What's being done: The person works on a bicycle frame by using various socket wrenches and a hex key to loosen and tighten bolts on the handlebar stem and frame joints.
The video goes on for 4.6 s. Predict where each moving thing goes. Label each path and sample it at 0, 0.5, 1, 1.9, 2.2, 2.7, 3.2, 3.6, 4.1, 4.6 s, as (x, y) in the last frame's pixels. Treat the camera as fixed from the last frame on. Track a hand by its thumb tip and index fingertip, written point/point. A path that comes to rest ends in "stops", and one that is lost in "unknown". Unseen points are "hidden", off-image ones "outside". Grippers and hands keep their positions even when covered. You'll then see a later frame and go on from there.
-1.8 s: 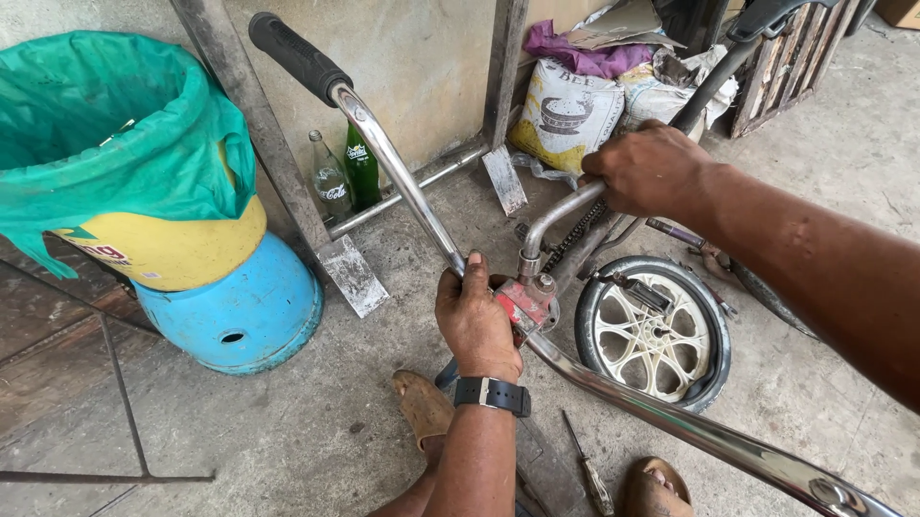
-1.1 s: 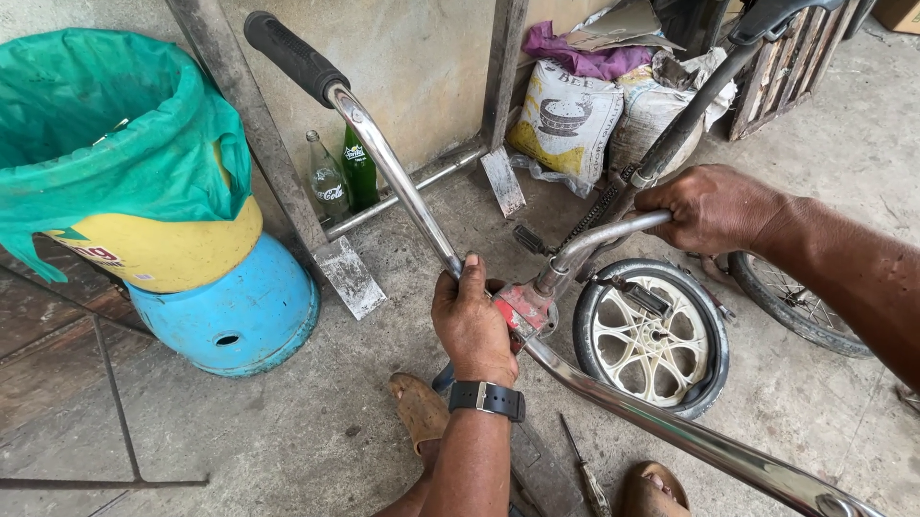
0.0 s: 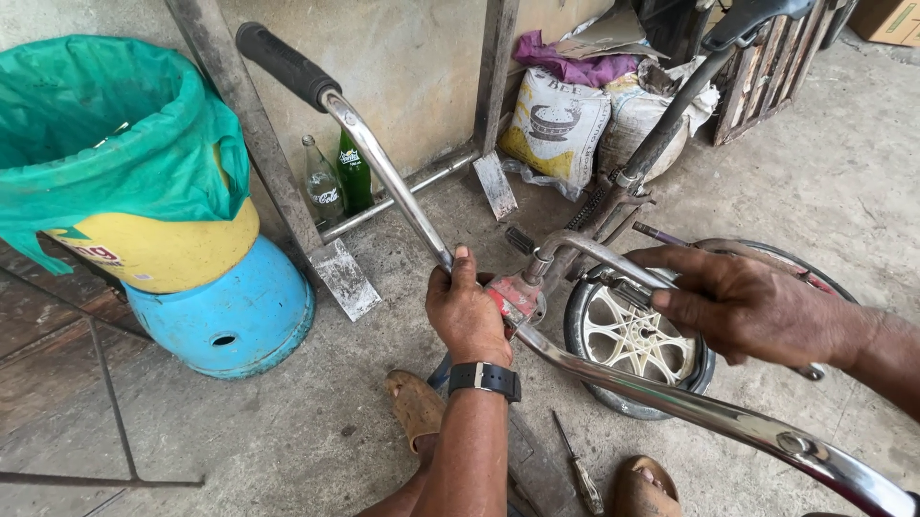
chrome handlebar with red stem and blue fork: (510, 303) (518, 304) (525, 302) (535, 313) (524, 306) (525, 302) (524, 298) (526, 291) (521, 290) (517, 282)
L-shaped chrome socket wrench: (666, 287) (628, 344) (673, 266) outside outside outside outside outside outside outside
left hand: (463, 252)/(472, 254) (467, 253)/(485, 267) (474, 248)/(489, 259) (581, 286)/(571, 272) (555, 266)/(554, 258) (557, 269)/(560, 268) (553, 262)/(553, 266) (555, 253)/(555, 263) stops
right hand: (662, 300)/(627, 263) (549, 251)/(537, 252) (627, 274)/(623, 282) outside outside outside outside outside (582, 514)/outside outside

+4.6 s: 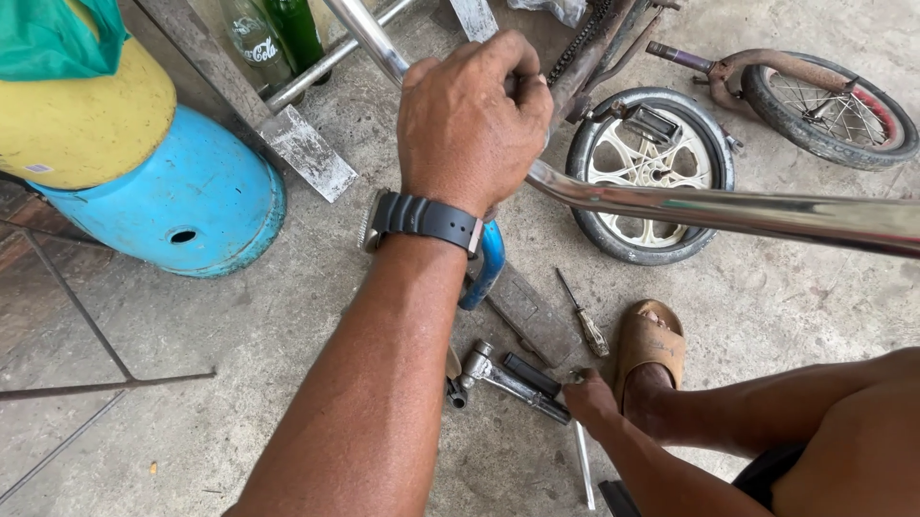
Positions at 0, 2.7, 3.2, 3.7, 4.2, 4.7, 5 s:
chrome handlebar with red stem and blue fork: (489, 129) (538, 156) (724, 116) (502, 166) (513, 169) (490, 162) (503, 166)
L-shaped chrome socket wrench: (579, 439) (570, 397) stops
Y-shaped three-way socket wrench: hidden hidden (229, 232) (584, 73) (608, 78) (687, 70) (644, 11)
right hand: (571, 391)/(578, 375) outside outside outside (596, 47)/(578, 84) (658, 102)/(657, 37) (647, 48)/outside

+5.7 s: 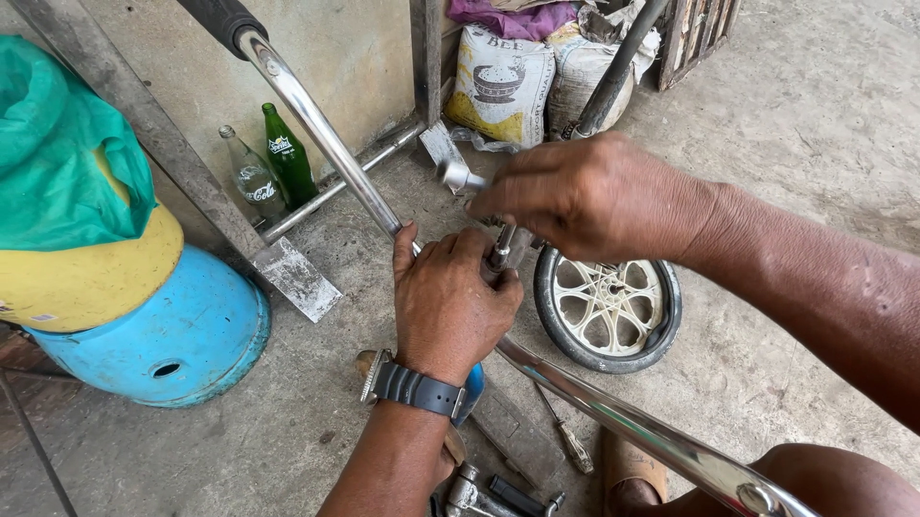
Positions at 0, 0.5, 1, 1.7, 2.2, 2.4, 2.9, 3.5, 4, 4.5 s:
chrome handlebar with red stem and blue fork: (471, 294) (470, 292) (473, 290) (476, 284) (473, 283) (474, 284) (475, 284) (474, 286) (483, 284) (479, 316)
Y-shaped three-way socket wrench: (506, 205) (544, 165) (589, 202) (623, 254) (538, 212) (529, 219) (517, 215) (517, 206) (525, 207) (512, 225)
left hand: (509, 270)/(494, 251) (509, 273)/(493, 252) (515, 267)/(496, 254) (514, 263)/(498, 245) (512, 261)/(492, 243) (510, 259)/(490, 237) (509, 246)/(494, 239) (518, 244)/(503, 248) (491, 251)/(403, 245) (502, 270)/(501, 239)
right hand: (507, 215)/(474, 208) (542, 149)/(541, 108) (602, 203)/(544, 157) (610, 248)/(584, 188) (529, 225)/(520, 225) (517, 236)/(517, 238) (500, 227)/(511, 219) (512, 213)/(530, 193) (508, 218)/(551, 235) (503, 240)/(512, 260)

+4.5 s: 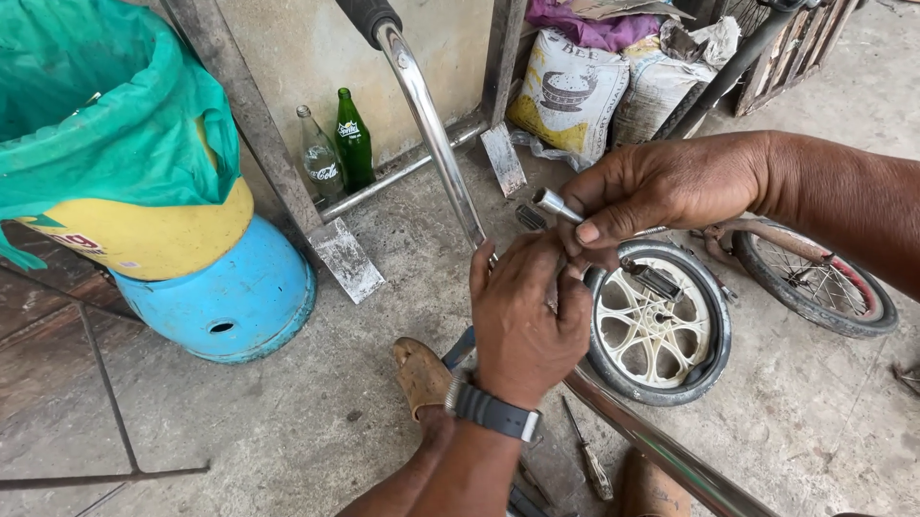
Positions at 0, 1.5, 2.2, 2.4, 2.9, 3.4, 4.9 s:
chrome handlebar with red stem and blue fork: (540, 316) (528, 302) (534, 309) (532, 306) (539, 299) stops
Y-shaped three-way socket wrench: (591, 230) (596, 235) (576, 230) (576, 233) (598, 199) (596, 232) (603, 211)
left hand: (573, 274)/(574, 243) (575, 260)/(562, 255) (582, 258)/(559, 253) (578, 256)/(552, 253) (583, 268)/(562, 248) (584, 277)/(572, 245) (586, 256)/(569, 244)
right hand: (581, 243)/(584, 265) (592, 283)/(551, 230) (530, 230)/(578, 210) (582, 239)/(578, 221) (580, 179)/(629, 201) (591, 247)/(589, 229) (603, 223)/(628, 224)

